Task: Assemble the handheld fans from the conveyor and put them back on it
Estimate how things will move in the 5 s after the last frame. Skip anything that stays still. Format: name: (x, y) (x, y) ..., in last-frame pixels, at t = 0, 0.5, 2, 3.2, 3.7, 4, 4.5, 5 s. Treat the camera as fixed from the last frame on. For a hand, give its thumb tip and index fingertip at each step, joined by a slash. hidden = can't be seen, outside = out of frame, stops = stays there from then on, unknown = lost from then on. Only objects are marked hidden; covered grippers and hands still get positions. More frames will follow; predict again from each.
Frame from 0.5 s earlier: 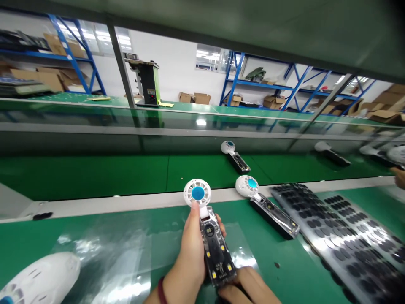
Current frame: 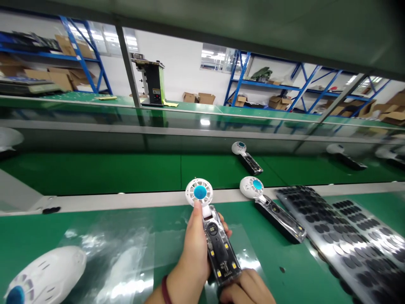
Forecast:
white-headed fan with black handle: (213, 232) (218, 232) (223, 217) (246, 157) stops
white-headed fan with black handle: (271, 209) (271, 209) (271, 209) (220, 245) stops
left hand: (199, 201)/(217, 214) (206, 206)/(221, 216) (198, 203)/(201, 197) (204, 203)/(226, 225) (207, 206)/(230, 230) (207, 207)/(230, 232) (217, 212)/(226, 211) (219, 214)/(226, 212)

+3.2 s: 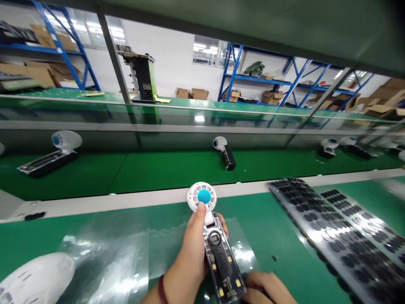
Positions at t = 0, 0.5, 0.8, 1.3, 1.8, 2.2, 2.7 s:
left hand: (198, 199)/(220, 219) (201, 202)/(224, 224) (200, 203)/(224, 226) (211, 207)/(220, 205) (212, 209)/(220, 207) (212, 208)/(218, 204) (203, 207)/(222, 204)

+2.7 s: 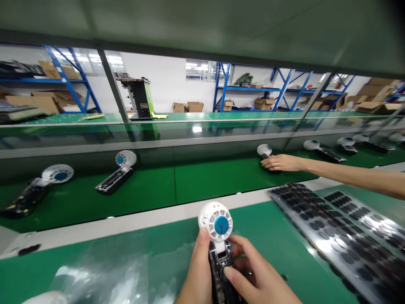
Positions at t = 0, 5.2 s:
right hand: (230, 269)/(224, 244) outside/(191, 276)

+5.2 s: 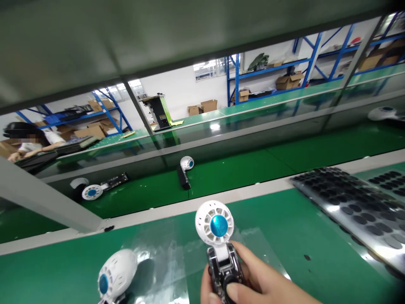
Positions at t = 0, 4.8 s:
white-headed fan with black handle: (105, 187) (178, 166)
right hand: (231, 295)/(215, 249) (247, 257)/(239, 254)

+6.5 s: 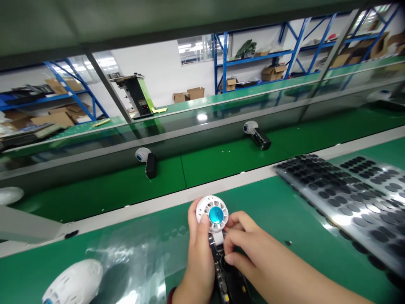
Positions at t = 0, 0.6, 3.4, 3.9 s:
white-headed fan with black handle: (219, 248) (215, 246) (233, 133) (233, 133)
left hand: (202, 210)/(202, 201) (198, 211)/(198, 201) (211, 207)/(226, 219) (213, 208)/(217, 205)
right hand: (234, 253)/(232, 262) (233, 257)/(227, 261) (256, 276)/(257, 286) (236, 252)/(236, 264)

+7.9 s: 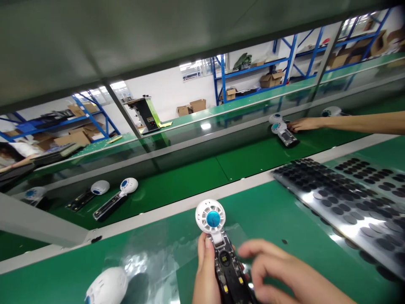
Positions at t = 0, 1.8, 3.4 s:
white-headed fan with black handle: (223, 253) (221, 228) (242, 140)
white-headed fan with black handle: (116, 198) (116, 198) (225, 224)
left hand: (207, 233)/(207, 229) (208, 218)/(205, 206) (215, 221)/(219, 218)
right hand: (259, 290)/(260, 300) (226, 235)/(219, 216) (246, 275)/(248, 284)

